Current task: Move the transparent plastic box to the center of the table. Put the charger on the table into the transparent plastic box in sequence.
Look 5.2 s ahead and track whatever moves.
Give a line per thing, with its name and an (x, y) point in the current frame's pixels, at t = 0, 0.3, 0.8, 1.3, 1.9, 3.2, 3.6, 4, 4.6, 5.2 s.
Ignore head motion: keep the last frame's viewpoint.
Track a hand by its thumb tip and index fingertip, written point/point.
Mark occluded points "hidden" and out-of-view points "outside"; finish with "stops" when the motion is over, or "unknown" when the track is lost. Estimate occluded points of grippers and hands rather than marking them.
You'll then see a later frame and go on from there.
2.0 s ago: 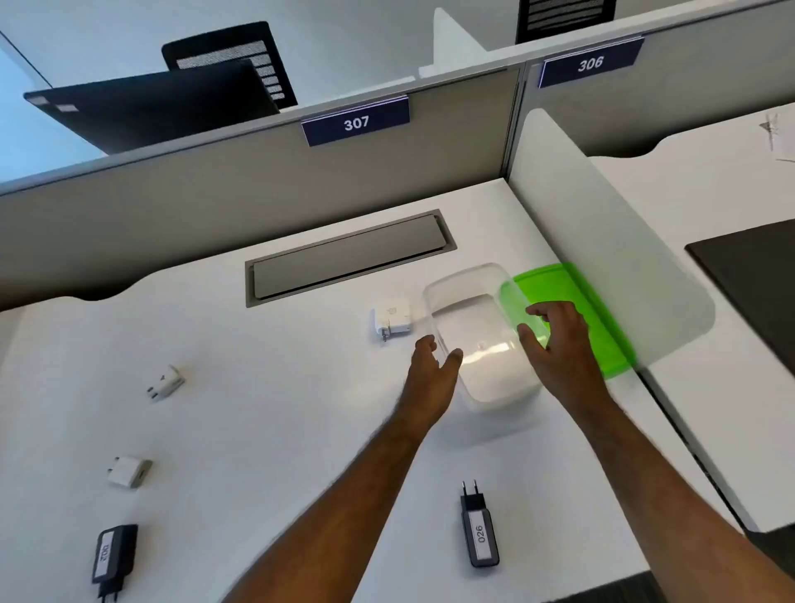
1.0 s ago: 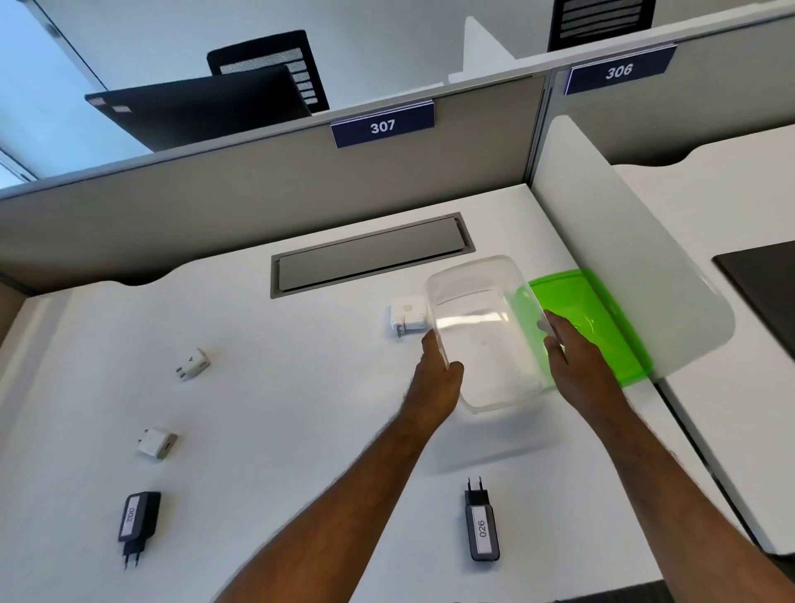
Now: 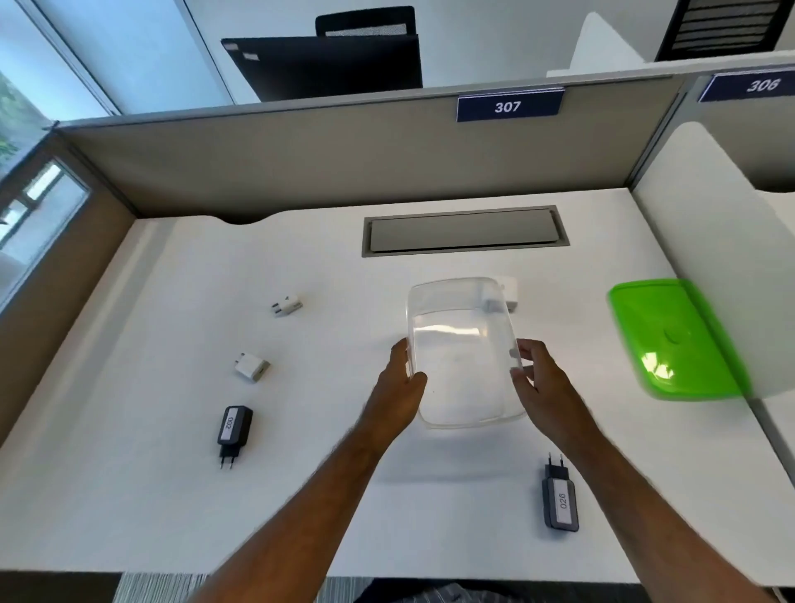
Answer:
transparent plastic box: (465, 352) (427, 365) (389, 381) stops
large white square charger: (502, 293) (502, 293) (502, 293) (502, 293) (502, 293) (502, 293) (495, 293) (482, 303) (387, 333) (368, 410)
left hand: (421, 380)/(415, 339) (383, 393)/(381, 353) (348, 401)/(345, 366) (335, 385)/(333, 368) (321, 386)/(310, 356) stops
right hand: (516, 370)/(513, 348) (474, 386)/(474, 365) (428, 406)/(435, 382) (419, 401)/(435, 379) (445, 373)/(448, 362) (476, 315)/(494, 276) (485, 312)/(496, 278) (463, 324)/(483, 289) (364, 364)/(386, 314) (350, 438)/(367, 394)

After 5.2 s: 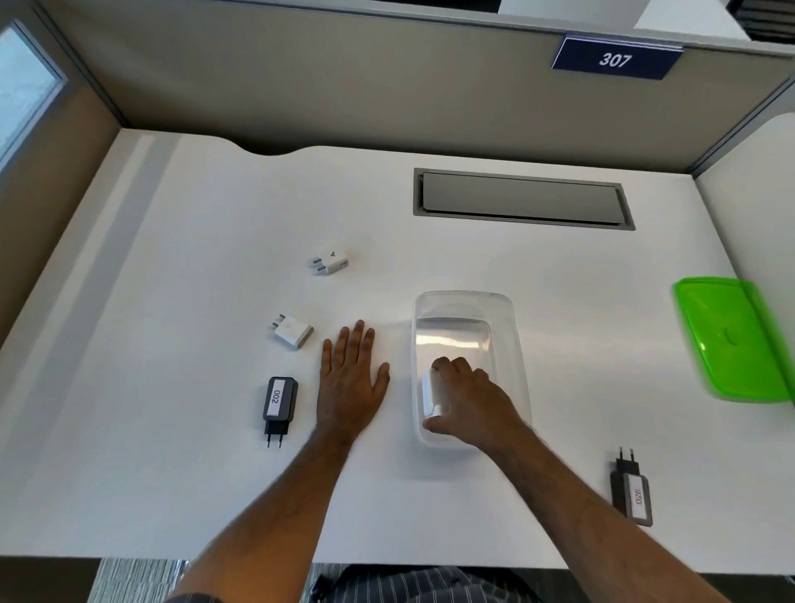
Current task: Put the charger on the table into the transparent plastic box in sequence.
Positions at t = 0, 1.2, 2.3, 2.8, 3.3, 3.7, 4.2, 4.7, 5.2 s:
black charger labeled 026: (631, 494) (631, 494) (630, 490) (624, 475) (585, 411) (495, 392) (475, 414) stops
left hand: (381, 365)/(365, 329) (381, 366)/(365, 331) (378, 407)/(359, 367) (378, 408)/(361, 369) (374, 407)/(359, 369) stops
right hand: (427, 424)/(441, 377) (499, 375)/(510, 355) (610, 482)/(625, 453) (609, 465)/(624, 439) (565, 401)/(584, 367) (484, 391)/(484, 353) (479, 410)/(476, 388) (475, 379)/(473, 363) (406, 296)/(412, 284)

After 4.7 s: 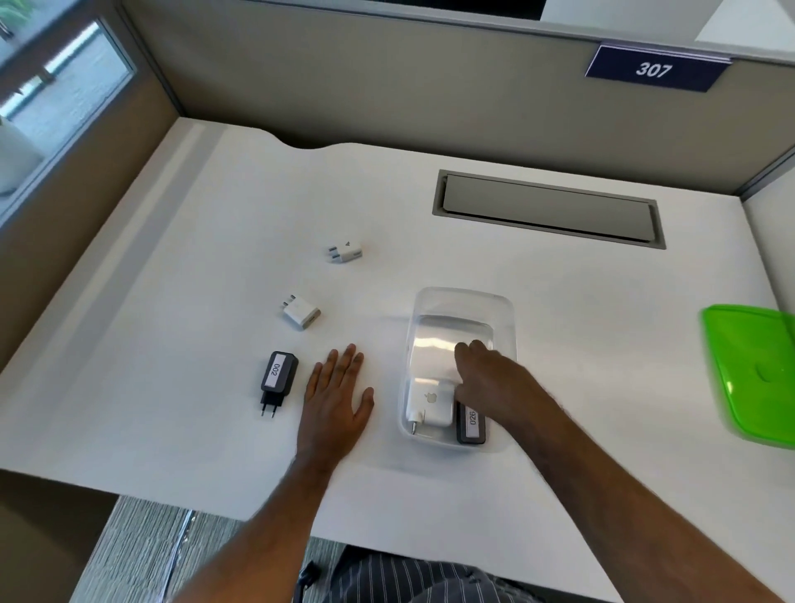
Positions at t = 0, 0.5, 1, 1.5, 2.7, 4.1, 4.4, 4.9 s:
small white charger with logo: (345, 251) (345, 251) (345, 251) (342, 249) (442, 302) (428, 362) stops
right hand: (465, 375)/(465, 360) (404, 286)/(412, 275) (370, 257)/(366, 232) (353, 252)/(342, 235) (438, 323)/(438, 287) (436, 340)/(436, 333) (395, 305)/(398, 301) (307, 310)/(314, 291)

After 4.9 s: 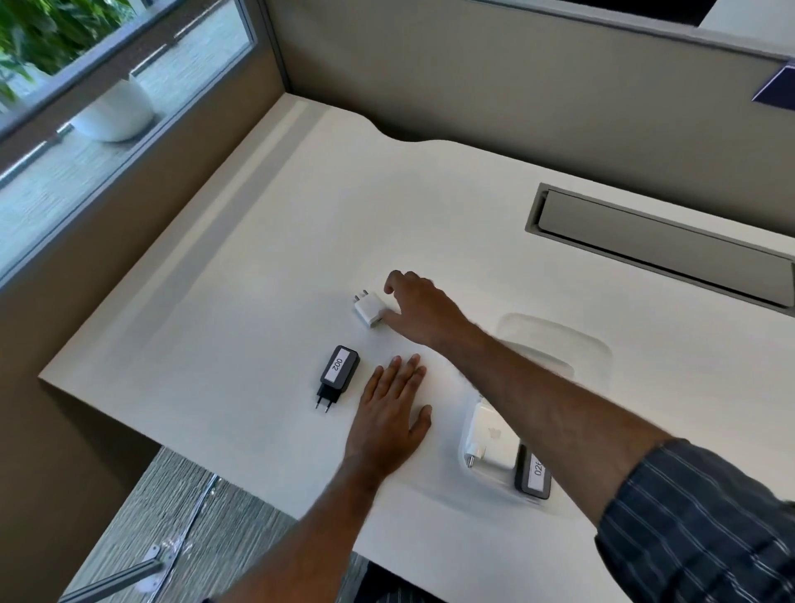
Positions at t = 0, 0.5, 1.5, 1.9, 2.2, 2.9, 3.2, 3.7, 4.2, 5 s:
small plain white charger: (370, 308) (365, 307) (487, 303) (540, 375) (543, 402) (547, 408) stops
black charger labeled 002: (338, 373) (338, 373) (338, 373) (338, 373) (338, 373) (338, 373) (338, 373) (338, 373) (338, 373) (350, 361)
left hand: (423, 404)/(418, 366) (424, 402)/(416, 366) (422, 406)/(418, 365) (423, 407)/(419, 366) (423, 407)/(421, 365) (423, 406)/(420, 365) (424, 406)/(422, 367) (422, 405)/(417, 369) (403, 435)/(402, 392) (397, 445)/(396, 399)
right hand: (382, 312)/(391, 293) (359, 319)/(375, 291) (484, 318)/(492, 277) (545, 392)/(539, 356) (566, 408)/(549, 389) (588, 431)/(563, 415) (521, 371)/(524, 355) (398, 340)/(390, 327) (380, 350)/(363, 326) (369, 369)/(349, 347)

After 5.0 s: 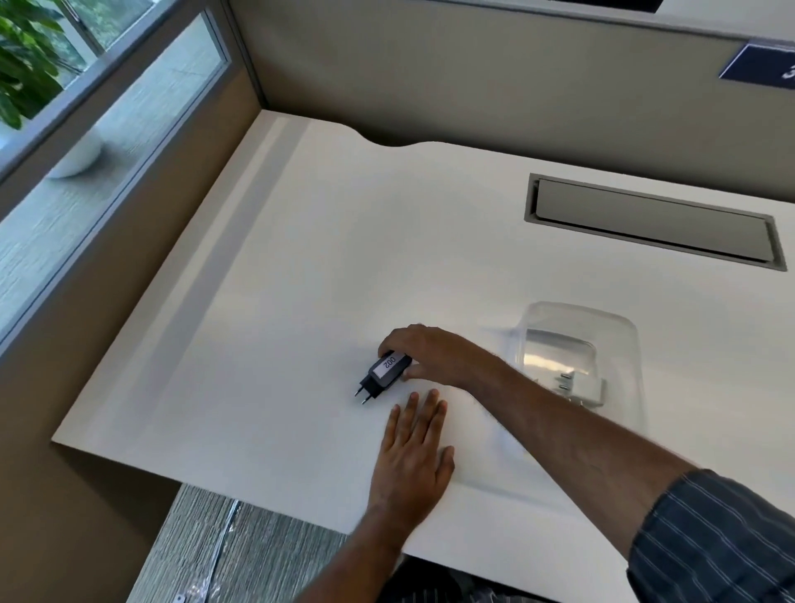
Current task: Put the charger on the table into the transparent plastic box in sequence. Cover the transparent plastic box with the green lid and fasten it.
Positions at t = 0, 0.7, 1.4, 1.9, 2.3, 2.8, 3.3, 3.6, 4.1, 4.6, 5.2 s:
black charger labeled 002: (386, 372) (522, 326) (561, 351) (551, 353) stops
left hand: (445, 446)/(436, 402) (454, 425)/(448, 384) (465, 398)/(458, 359) (465, 396)/(459, 354) (466, 378)/(460, 342) (550, 325)/(546, 287) (707, 361)/(703, 316) (791, 396)/(789, 352) outside outside outside
right hand: (408, 377)/(384, 358) (536, 347)/(536, 313) (574, 372)/(579, 351) (585, 374)/(571, 353) (593, 371)/(598, 347) (696, 386)/(718, 365) outside outside outside outside outside

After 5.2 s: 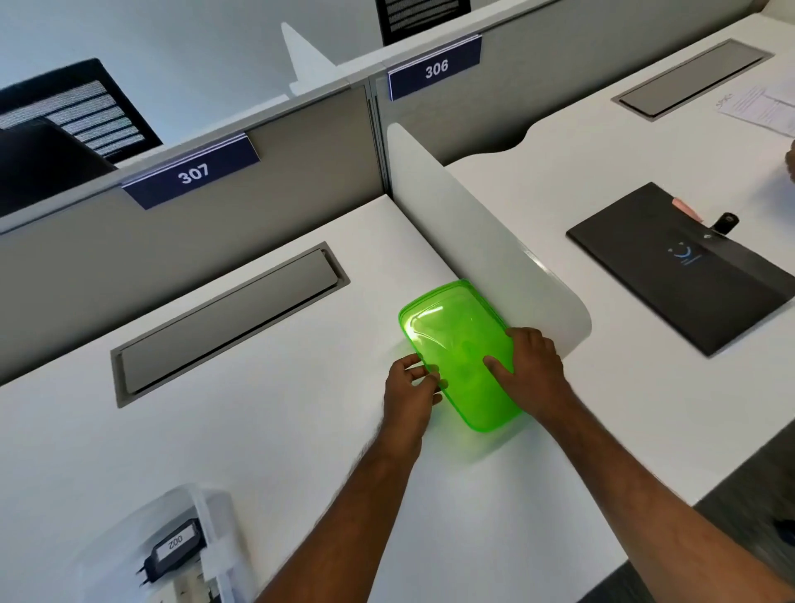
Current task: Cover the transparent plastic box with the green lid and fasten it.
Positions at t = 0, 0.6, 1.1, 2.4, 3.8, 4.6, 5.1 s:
green plastic lid: (465, 354) (432, 384) (347, 417) outside (191, 591) (202, 589) (201, 585)
left hand: (436, 376)/(424, 361) (383, 426)/(374, 400) (263, 473)/(257, 460) outside (99, 564)/(94, 542) (97, 565)/(89, 544) (93, 567)/(87, 545)
right hand: (488, 363)/(513, 341) (471, 359)/(475, 356) (424, 380)/(402, 406) (209, 596)/(187, 569) (196, 587)/(199, 565) (165, 474)/(185, 495) (164, 477)/(189, 492)

